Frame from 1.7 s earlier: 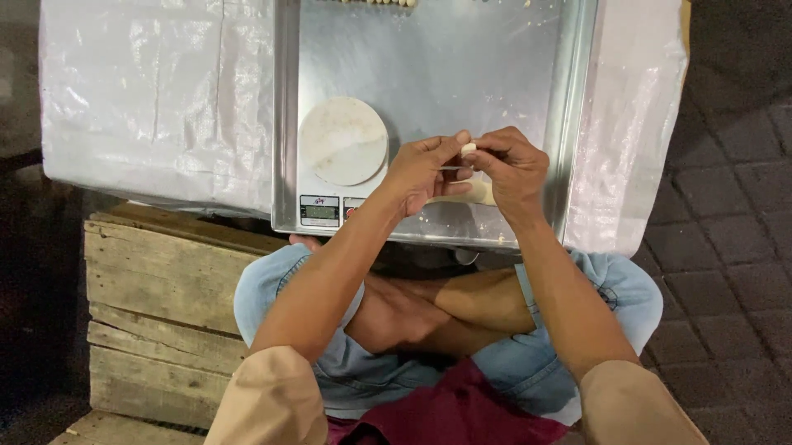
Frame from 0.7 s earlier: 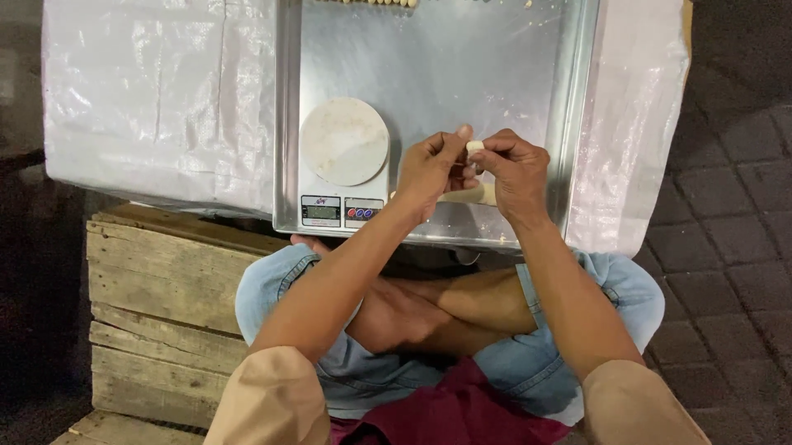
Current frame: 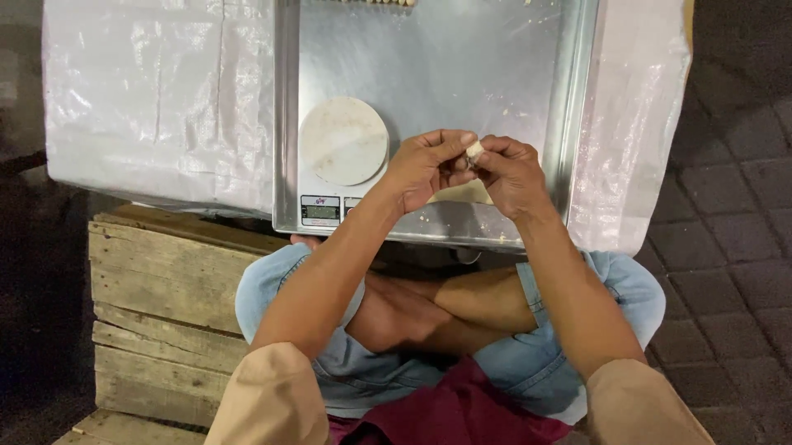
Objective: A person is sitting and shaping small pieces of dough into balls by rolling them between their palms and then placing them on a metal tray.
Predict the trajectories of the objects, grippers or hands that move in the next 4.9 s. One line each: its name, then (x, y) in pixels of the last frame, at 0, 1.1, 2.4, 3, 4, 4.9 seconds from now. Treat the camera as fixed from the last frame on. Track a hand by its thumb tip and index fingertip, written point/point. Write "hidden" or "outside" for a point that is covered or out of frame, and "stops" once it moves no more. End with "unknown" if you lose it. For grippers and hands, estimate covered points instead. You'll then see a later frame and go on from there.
small dough piece: (474, 150) hidden hidden hidden (373, 74) (297, 4)
left hand: (471, 137)/(471, 141) (489, 161)/(499, 160) (480, 170)/(467, 137) (462, 137)/(495, 142) (313, 71)/(354, 49) (249, 53)/(275, 32)
right hand: (471, 154)/(478, 147) (523, 174)/(536, 97) (484, 214)/(497, 127) (496, 180)/(507, 108) (443, 76)/(449, 77) (402, 7)/outside

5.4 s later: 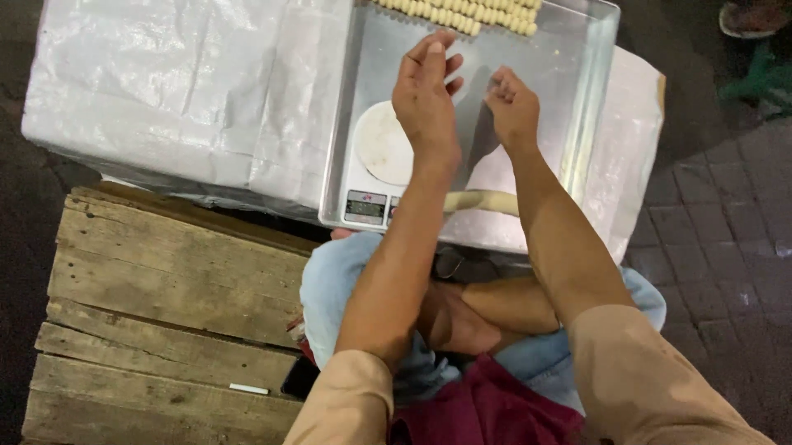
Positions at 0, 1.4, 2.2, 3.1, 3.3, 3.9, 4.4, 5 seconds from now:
long dough log: (468, 200) (498, 189) (511, 184) (544, 178) (544, 178) (544, 178) (517, 177) (506, 177)
small dough piece: hidden hidden (553, 162) (562, 142) (518, 140) (430, 131) stops
left hand: (435, 51)/(443, 41) (520, 195)/(528, 174) (535, 174)/(553, 151) (560, 146)/(556, 140) (510, 140)/(513, 135) (431, 104)/(435, 87) (528, 179)/(528, 163) (529, 168)/(527, 149)
right hand: (490, 96)/(492, 87) (553, 182)/(554, 169) (553, 162)/(555, 159) (561, 149)/(563, 136) (558, 150)/(568, 149) (589, 140)/(583, 138) (555, 157)/(556, 150) (565, 147)/(563, 151)

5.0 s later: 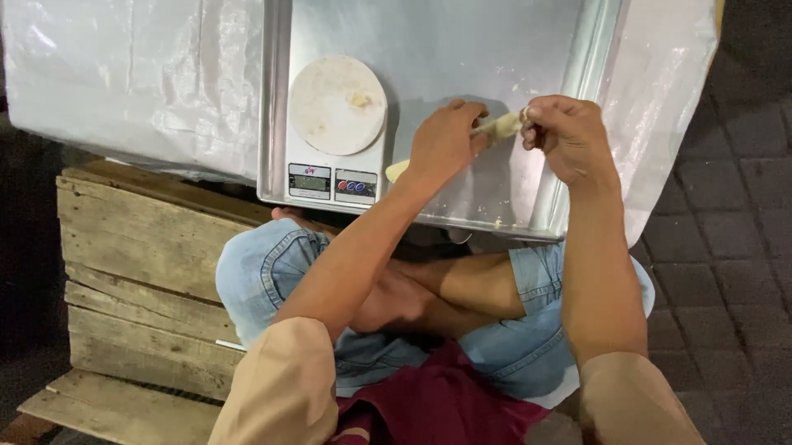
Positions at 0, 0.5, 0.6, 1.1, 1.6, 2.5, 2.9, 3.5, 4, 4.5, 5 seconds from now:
small dough piece: (359, 99) (359, 99) (359, 99) (412, 105) (469, 111) (498, 100) stops
tiny dough scrap: (525, 115) (502, 107) (468, 92) hidden hidden hidden hidden hidden hidden hidden hidden
left hand: (486, 136)/(486, 112) (493, 108)/(497, 104) (455, 100)/(462, 95) (366, 111)/(356, 109) (467, 117)/(464, 115) (495, 91)/(492, 95) (498, 94)/(493, 90) (492, 96)/(491, 97) (489, 101)/(490, 92) (488, 96)/(490, 99) (481, 101)/(490, 89)
right hand: (525, 109)/(527, 112) (505, 105)/(502, 109) (507, 107)/(504, 110) (493, 127)/(497, 121) (470, 124)/(476, 108) (496, 108)/(499, 104) (492, 108)/(497, 102) (495, 103)/(501, 96) (498, 105)/(498, 99) (489, 104)/(497, 92) (506, 103)/(505, 111)

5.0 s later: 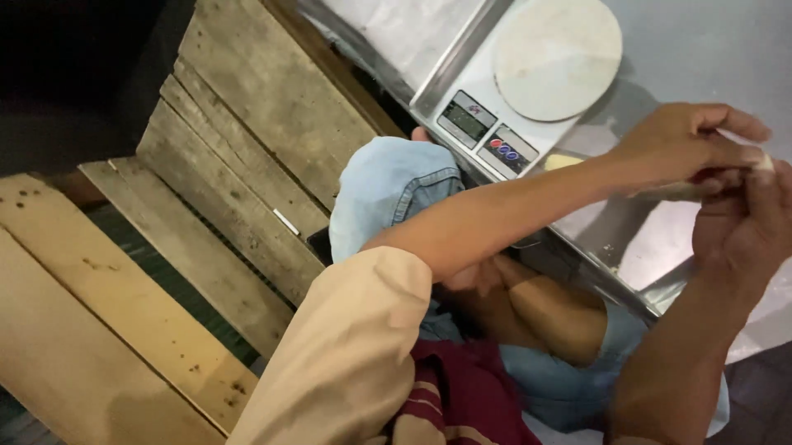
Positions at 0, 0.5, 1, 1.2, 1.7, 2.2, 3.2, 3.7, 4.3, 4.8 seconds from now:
small dough piece: (764, 162) (772, 157) (768, 160) (750, 171) (738, 161) hidden hidden hidden hidden hidden
left hand: (757, 154)/(764, 145) (773, 152)/(762, 173) (780, 149)/(779, 146) (773, 155)/(757, 162) (756, 167)/(762, 168) (742, 202)/(745, 211) (760, 205)/(738, 190) (769, 137)/outside outside (780, 196)/outside
right hand: (753, 166)/(746, 175) (747, 164)/(756, 157) (747, 171)/(770, 161) (732, 171)/(768, 152) outside outside (739, 220)/outside (694, 270)/outside (769, 255)/outside outside

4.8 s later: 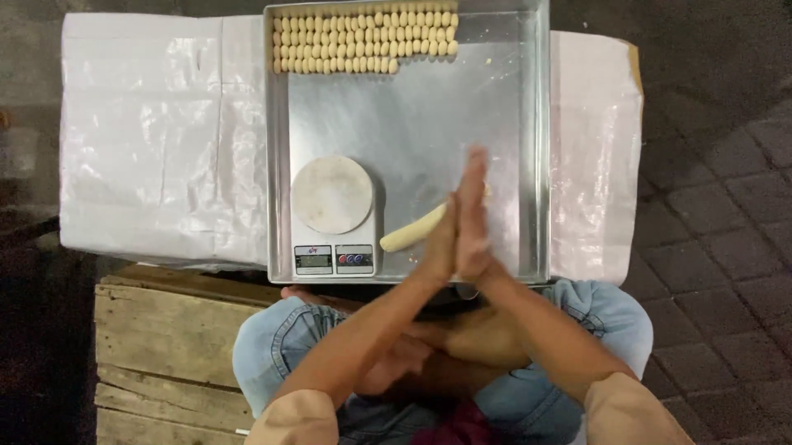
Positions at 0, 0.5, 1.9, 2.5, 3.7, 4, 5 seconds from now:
small dough piece: hidden hidden (440, 171) (439, 170) (390, 69) hidden hidden
left hand: (452, 193)/(467, 170) (478, 190)/(472, 150) (435, 167)/(437, 156) (411, 157)/(408, 147) (341, 140)/(342, 128) (430, 171)/(425, 153) (460, 202)/(464, 174)
right hand: (485, 228)/(491, 143) (469, 241)/(462, 164) (439, 178)/(442, 166) (436, 172)/(442, 161) (408, 84)/(408, 75) (471, 163)/(474, 151) (479, 171)/(479, 167)

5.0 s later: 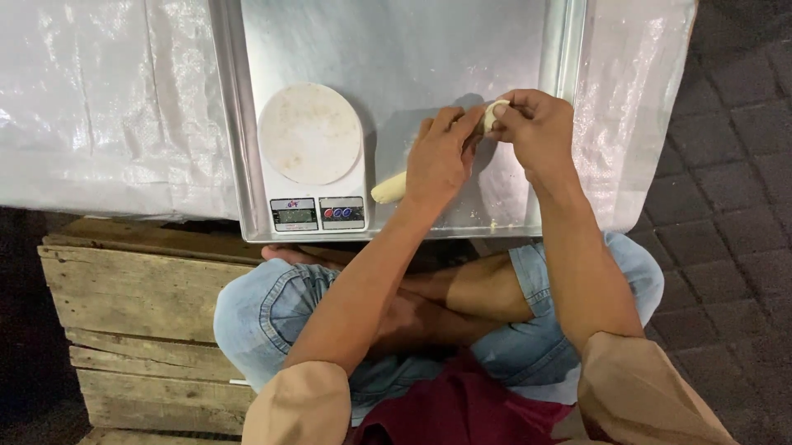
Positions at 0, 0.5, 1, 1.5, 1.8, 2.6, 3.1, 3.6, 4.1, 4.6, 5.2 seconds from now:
small dough piece: (497, 111) (509, 89) (417, 109) (333, 128) (344, 117) (443, 123) (453, 110) (453, 117) (459, 109) (474, 126) (463, 108)
thin toothpick-like stick: hidden (460, 117) (388, 94) hidden hidden (412, 156) hidden hidden hidden hidden hidden
left hand: (470, 145)/(478, 110) (460, 129)/(459, 95) (383, 105)/(387, 93) (306, 119)/(310, 100) (340, 124)/(339, 112) (439, 114)/(439, 127) (450, 111)/(447, 101) (444, 113)/(444, 107) (452, 113)/(452, 111) (476, 131)/(475, 107) (461, 104)/(473, 125)
right hand: (497, 106)/(496, 102) (507, 96)/(508, 82) (469, 112)/(471, 89) (484, 107)/(481, 95) (451, 133)/(449, 116) (443, 129)/(447, 110) (453, 118)/(455, 107) (457, 116)/(457, 104) (460, 110)/(462, 106) (476, 120)/(477, 123) (463, 109)/(462, 100)

